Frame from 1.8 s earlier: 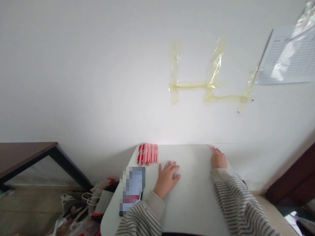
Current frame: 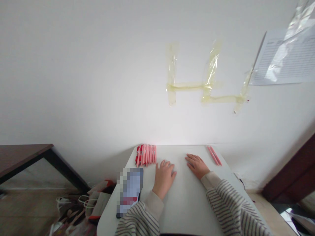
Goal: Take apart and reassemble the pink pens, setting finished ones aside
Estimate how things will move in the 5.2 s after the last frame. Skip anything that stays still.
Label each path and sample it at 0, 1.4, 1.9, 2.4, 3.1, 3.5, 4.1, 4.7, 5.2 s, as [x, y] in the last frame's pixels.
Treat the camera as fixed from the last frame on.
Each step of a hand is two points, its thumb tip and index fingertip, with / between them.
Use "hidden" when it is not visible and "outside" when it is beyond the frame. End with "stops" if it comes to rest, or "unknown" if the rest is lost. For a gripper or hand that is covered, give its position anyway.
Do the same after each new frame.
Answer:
pink pen with white refill: [156, 155] [157, 154] [158, 154] [163, 155] [179, 162] stops
left hand: [175, 172]/[176, 166] [157, 158]/[154, 153] [157, 158]/[157, 155] [160, 157]/[160, 156] [172, 162]/[174, 162] [174, 164]/[175, 163] [173, 162]/[173, 161] [171, 164]/[174, 164] [169, 163]/[173, 164]

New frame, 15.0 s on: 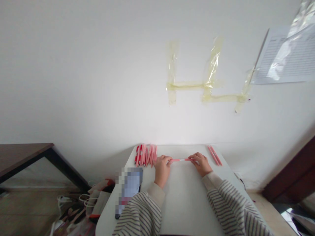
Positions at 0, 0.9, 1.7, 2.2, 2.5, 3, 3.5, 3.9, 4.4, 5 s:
pink pen with white refill: [179, 160] [175, 158] [170, 162] [170, 161] [170, 161] [172, 159] stops
pink pen barrel: [190, 159] [192, 158] [192, 158] [191, 159] [189, 162] [185, 165] [187, 165] [186, 162] stops
left hand: [171, 162]/[173, 160] [167, 162]/[170, 159] [165, 167]/[166, 166] [165, 169]/[166, 167] [168, 168]/[168, 165] [182, 170]/[180, 167] stops
right hand: [191, 159]/[188, 159] [193, 158]/[191, 157] [192, 159]/[190, 158] [192, 159]/[189, 159] [190, 162]/[186, 161] [187, 164]/[183, 164] [193, 162]/[190, 161] [193, 158]/[192, 159] [191, 158]/[190, 155] [192, 157]/[192, 155]

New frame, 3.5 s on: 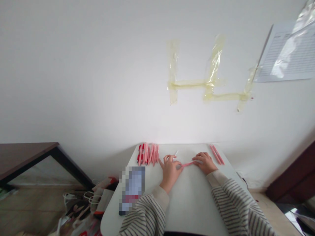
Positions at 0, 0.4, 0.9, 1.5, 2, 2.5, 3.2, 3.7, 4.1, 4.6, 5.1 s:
pink pen barrel: [188, 165] [188, 161] [189, 161] [189, 160] [191, 159] [191, 159] [191, 159] [190, 159] [190, 161] [191, 164] [190, 166]
left hand: [183, 168]/[182, 167] [183, 167]/[183, 166] [184, 167]/[184, 166] [183, 167]/[183, 166] [179, 167]/[179, 168] [179, 166]/[178, 167] [179, 166]/[177, 167] [183, 170]/[182, 168] [181, 169]/[182, 166] [178, 165]/[179, 163] [176, 176]/[177, 175]
right hand: [194, 162]/[191, 160] [194, 158]/[193, 158] [193, 157]/[192, 154] [194, 156]/[193, 154] [195, 155]/[194, 153] [195, 155]/[194, 153] [195, 155]/[194, 153] [194, 155]/[193, 153] [194, 156]/[193, 154] [194, 157]/[192, 154] [192, 160]/[189, 158]

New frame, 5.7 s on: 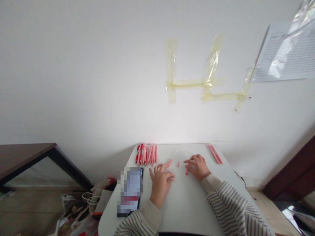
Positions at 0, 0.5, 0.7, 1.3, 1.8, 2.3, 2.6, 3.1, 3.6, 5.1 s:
left hand: [172, 179]/[174, 178] [173, 174]/[176, 174] [175, 169]/[178, 168] [179, 165]/[180, 165] [178, 165]/[179, 163] [179, 165]/[179, 166] [180, 165]/[180, 163] [182, 165]/[182, 164] [182, 165]/[182, 164] [169, 163]/[169, 163]
right hand: [186, 166]/[184, 163] [190, 164]/[186, 163] [189, 163]/[185, 162] [185, 166]/[183, 166] [186, 165]/[185, 166] [186, 165]/[187, 167] [187, 164]/[187, 166] [187, 164]/[187, 165] [187, 163]/[187, 164] [197, 158]/[194, 156]

